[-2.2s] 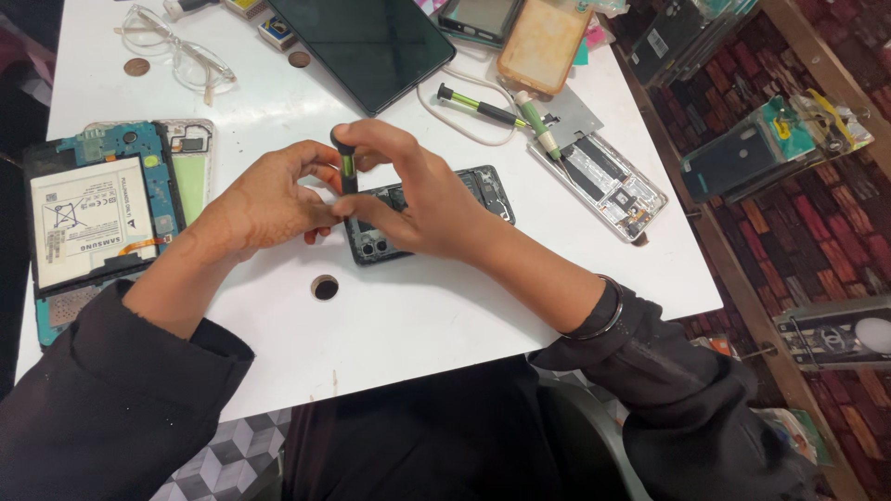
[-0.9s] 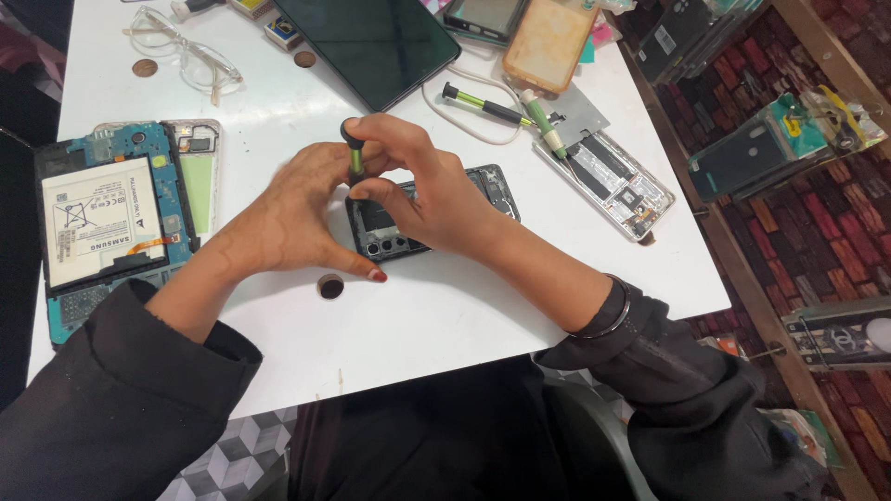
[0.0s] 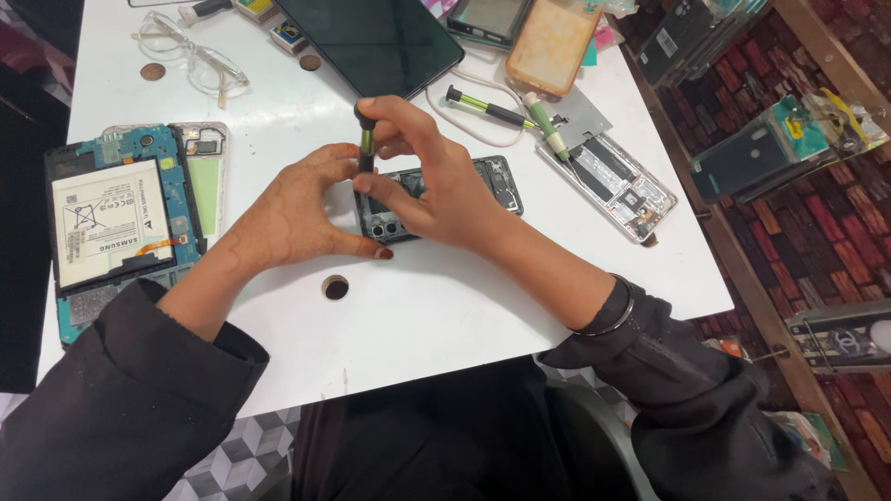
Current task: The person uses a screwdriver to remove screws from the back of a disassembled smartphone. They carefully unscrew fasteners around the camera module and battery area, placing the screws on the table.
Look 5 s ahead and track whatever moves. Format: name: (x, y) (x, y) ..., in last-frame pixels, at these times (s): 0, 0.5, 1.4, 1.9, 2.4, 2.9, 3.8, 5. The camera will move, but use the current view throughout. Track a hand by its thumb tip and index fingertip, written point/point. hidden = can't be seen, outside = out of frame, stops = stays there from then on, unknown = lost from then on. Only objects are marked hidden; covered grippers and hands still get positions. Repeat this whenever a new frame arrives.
green and black precision screwdriver: (366, 146) (383, 135) (425, 104) (407, 157) (399, 160) (399, 163) (411, 154) (412, 154)
left hand: (383, 260)/(367, 181) (384, 259)/(366, 175) (283, 166)/(280, 142) (222, 153)/(234, 141) (213, 165)/(245, 147) (222, 167)/(252, 151) (249, 167)/(274, 159) (253, 154)/(259, 160)
right hand: (361, 185)/(375, 107) (367, 160)/(394, 89) (415, 108)/(441, 46) (385, 247)/(372, 133) (384, 254)/(363, 145) (382, 254)/(361, 145) (389, 168)/(380, 128) (389, 167)/(380, 128)

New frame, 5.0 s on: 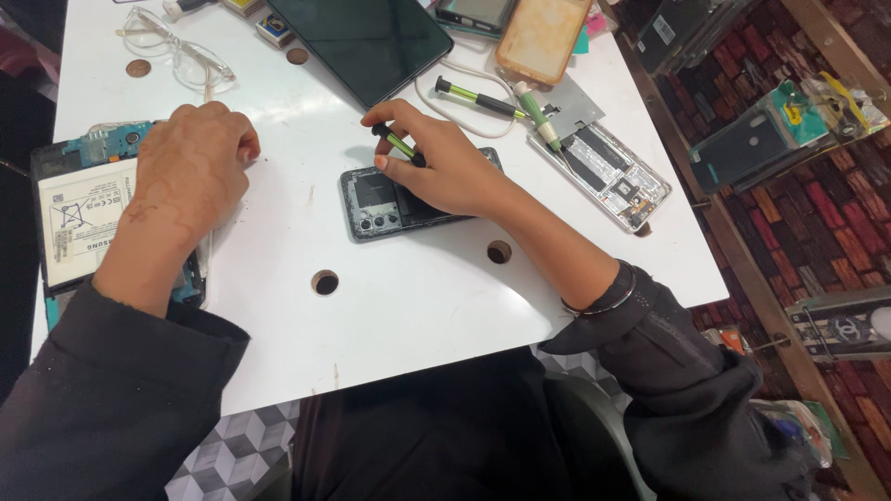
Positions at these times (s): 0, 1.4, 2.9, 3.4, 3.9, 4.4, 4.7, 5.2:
green and black precision screwdriver: (402, 147) (394, 149) (387, 172) (386, 176) (386, 173) (395, 160) (405, 151) (411, 164)
left hand: (242, 150)/(249, 157) (343, 144)/(328, 136) (315, 182)/(317, 169) (309, 241)/(306, 223) (307, 221)/(314, 221) (343, 163)/(322, 156) (343, 160)/(314, 151) (350, 184)/(311, 177)
right hand: (379, 161)/(369, 121) (358, 157)/(355, 126) (364, 185)/(372, 173) (364, 188)/(370, 179) (364, 187)/(370, 177) (368, 170)/(361, 150) (362, 155)/(358, 141) (363, 181)/(360, 175)

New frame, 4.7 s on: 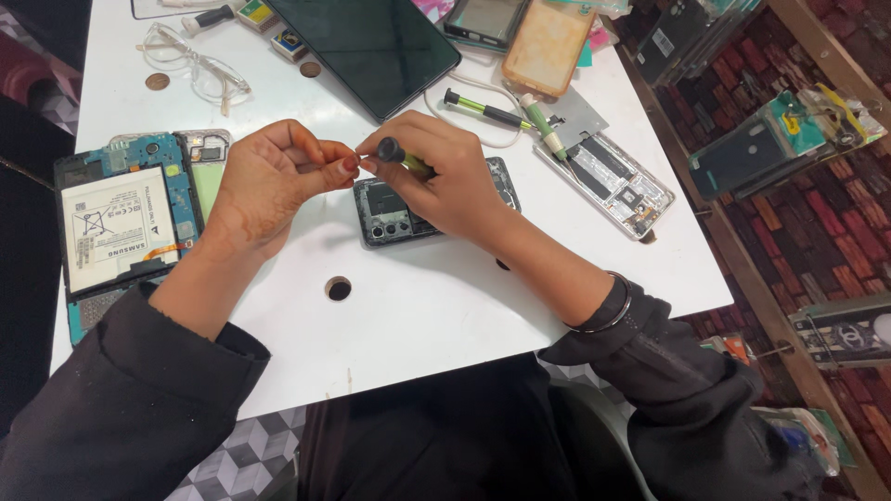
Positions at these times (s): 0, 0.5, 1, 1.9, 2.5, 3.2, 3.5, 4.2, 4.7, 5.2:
green and black precision screwdriver: (409, 161) (415, 174) (398, 171) (414, 197) (403, 214) (401, 221) (402, 221) (384, 228) (381, 208) (392, 208)
left hand: (349, 170)/(321, 162) (355, 194)/(318, 187) (359, 191)/(329, 184) (365, 195)/(345, 176) (367, 201)/(346, 183) (371, 203)/(351, 185) (372, 204)/(351, 186) (358, 198)/(351, 187) (350, 190)/(351, 178) (353, 193)/(352, 179)
right hand: (368, 166)/(364, 153) (369, 191)/(366, 185) (375, 190)/(378, 170) (407, 225)/(403, 217) (394, 238)/(389, 226) (392, 242)/(390, 229) (397, 242)/(391, 227) (391, 241)/(388, 230) (382, 228)/(376, 215) (384, 236)/(375, 215)

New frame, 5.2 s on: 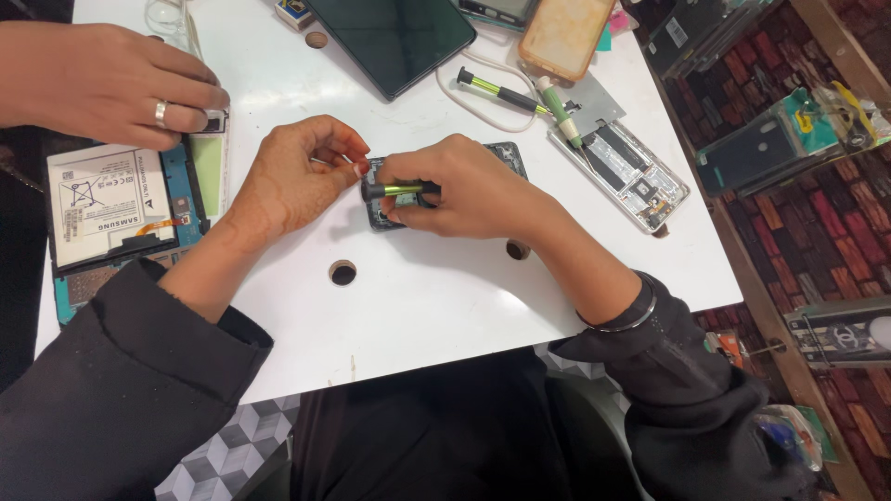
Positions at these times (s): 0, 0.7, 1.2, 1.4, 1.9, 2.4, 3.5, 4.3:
right hand: (394, 218)/(386, 196) (404, 214)/(394, 198) (409, 220)/(396, 202) (409, 212)/(396, 202) (397, 213)/(390, 202) (400, 215)/(388, 197) (391, 205)/(384, 172) (390, 205)/(384, 168)

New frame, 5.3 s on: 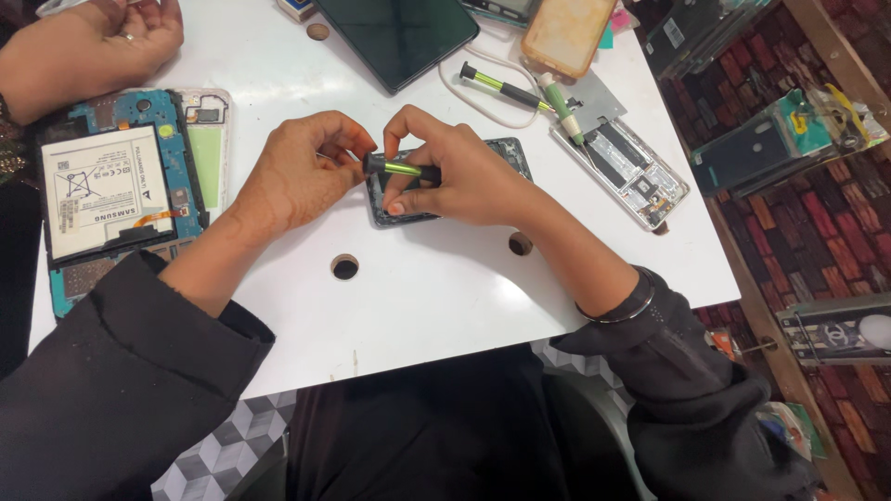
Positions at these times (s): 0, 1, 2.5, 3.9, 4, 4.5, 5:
green and black precision screwdriver: (405, 168) (405, 179) (408, 188) (414, 137) (412, 138) (410, 145) (412, 169)
left hand: (366, 171)/(367, 151) (366, 172)/(367, 154) (366, 170)/(365, 154) (385, 204)/(369, 163) stops
right hand: (392, 206)/(395, 155) (393, 211)/(390, 176) (396, 214)/(396, 187) (410, 142)/(433, 69) (410, 144)/(433, 85) (407, 153)/(431, 98) (411, 183)/(426, 135)

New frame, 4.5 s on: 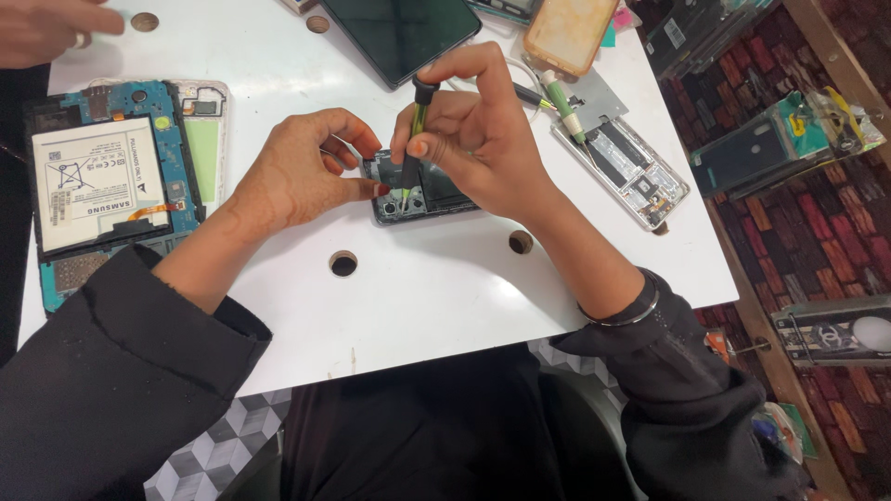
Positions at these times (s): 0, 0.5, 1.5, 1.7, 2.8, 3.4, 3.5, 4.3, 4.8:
green and black precision screwdriver: (415, 139) (416, 163) (431, 163) (431, 155) (416, 168) (406, 171) (401, 169) (394, 174) (380, 186)
left hand: (386, 199)/(371, 157) (385, 201)/(373, 156) (389, 233)/(385, 163) (387, 235)/(383, 159) (223, 83)/(233, 68) (251, 101)/(244, 94) (249, 100)/(245, 97) (357, 170)/(375, 155) (346, 167)/(368, 157)
right hand: (411, 146)/(437, 91) (414, 178)/(432, 129) (416, 188)/(451, 128) (429, 182)/(457, 137) (422, 182)/(431, 139) (400, 207)/(420, 144) (396, 212)/(403, 135) (398, 218)/(406, 144) (385, 204)/(378, 159)

